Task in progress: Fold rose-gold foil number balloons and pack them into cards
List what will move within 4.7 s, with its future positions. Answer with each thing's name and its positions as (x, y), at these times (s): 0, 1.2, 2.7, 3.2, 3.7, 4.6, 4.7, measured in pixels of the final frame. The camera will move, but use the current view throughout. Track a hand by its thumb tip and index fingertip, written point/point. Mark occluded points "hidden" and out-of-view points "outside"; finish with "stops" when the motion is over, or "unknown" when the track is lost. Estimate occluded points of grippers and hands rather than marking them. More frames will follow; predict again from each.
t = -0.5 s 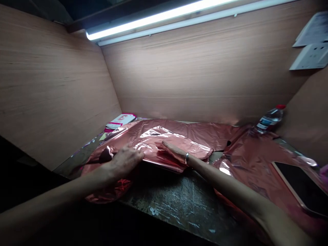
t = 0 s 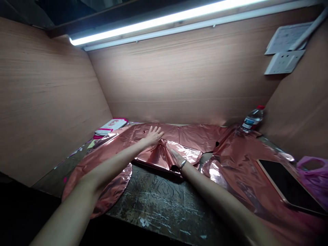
rose-gold foil number balloon: (163, 156) (155, 157) (141, 196) (153, 201) (157, 182) (165, 174) (166, 174)
left hand: (158, 140)/(163, 134) (150, 155)/(148, 146) unknown
right hand: (160, 141)/(155, 147) (157, 152)/(154, 152) (171, 221)/(153, 209) (178, 239)/(164, 222) (192, 209)/(183, 206) (197, 183)/(200, 190) (197, 184)/(200, 190)

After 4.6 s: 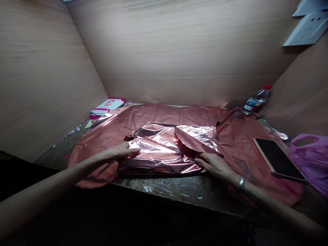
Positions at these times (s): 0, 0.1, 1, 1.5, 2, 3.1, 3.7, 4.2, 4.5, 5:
left hand: (140, 150)/(134, 154) (137, 149)/(130, 148) (153, 158)/(158, 162) (151, 150)/(150, 151) (147, 145)/(144, 144) (151, 145)/(150, 143) (150, 181)/(156, 186) (153, 176)/(163, 169) (162, 187)/(163, 172) (168, 157)/(167, 153)
right hand: (196, 158)/(198, 164) (196, 158)/(198, 164) (195, 152)/(190, 144) (195, 153)/(204, 156) (189, 147)/(194, 150) (189, 150)/(196, 151) (210, 172)/(203, 162) (203, 162)/(192, 156) (205, 174)/(193, 151) (194, 173)/(194, 171)

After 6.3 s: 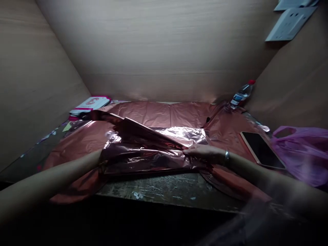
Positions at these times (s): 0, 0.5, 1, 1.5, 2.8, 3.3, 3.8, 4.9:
rose-gold foil number balloon: (154, 150) (152, 151) (159, 151) (157, 151) (156, 163) (150, 148) (151, 146) (148, 151)
right hand: (182, 153)/(190, 159) (180, 151)/(189, 158) (181, 152)/(189, 160) (191, 146)/(189, 143) (184, 171)/(171, 170) (172, 141)/(177, 144) (171, 139)/(175, 140) (174, 135)/(179, 138)

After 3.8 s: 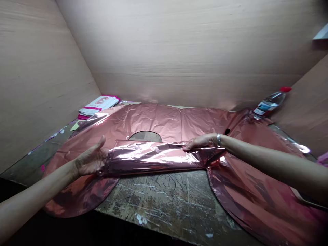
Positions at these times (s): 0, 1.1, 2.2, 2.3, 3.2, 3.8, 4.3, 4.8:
rose-gold foil number balloon: (159, 158) (155, 162) (162, 160) (164, 159) (162, 155) (160, 157) (161, 155) outside
left hand: (110, 139)/(114, 161) (171, 164)/(170, 149) (175, 172)/(170, 151) (168, 168)/(164, 149) (163, 155)/(160, 145) (167, 157)/(165, 148) (175, 148)/(172, 142) (209, 100)/(197, 108)
right hand: (183, 151)/(186, 153) (187, 147)/(192, 150) (178, 164)/(177, 148) (183, 160)/(183, 145) (186, 159)/(188, 145) (186, 159)/(188, 144) unknown

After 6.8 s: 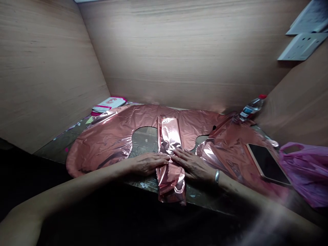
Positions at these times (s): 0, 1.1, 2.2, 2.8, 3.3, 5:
rose-gold foil number balloon: (171, 161) (168, 158) (164, 140) (158, 142) (157, 142) (159, 149)
left hand: (160, 168)/(171, 164) (170, 155)/(169, 141) (157, 129)/(164, 140) (160, 154)/(160, 147) (163, 152)/(163, 147) (163, 148)/(162, 140)
right hand: (179, 172)/(170, 157) (177, 176)/(166, 164) (167, 146)/(167, 152) (160, 145)/(167, 150) (159, 146)/(167, 149) (154, 121)/(155, 122)

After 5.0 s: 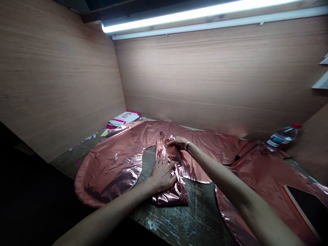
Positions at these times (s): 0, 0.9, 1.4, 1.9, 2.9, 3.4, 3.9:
left hand: (176, 174)/(175, 165) (178, 177)/(172, 154) (177, 178)/(175, 154) (177, 176)/(175, 153) (174, 170)/(164, 147) (173, 169)/(162, 149) (169, 166)/(165, 151)
right hand: (167, 140)/(167, 141) (168, 145)/(170, 145) (170, 137)/(171, 140) (163, 141)/(165, 141) (167, 161)/(161, 156) (177, 157)/(171, 147) (174, 199)/(165, 185)

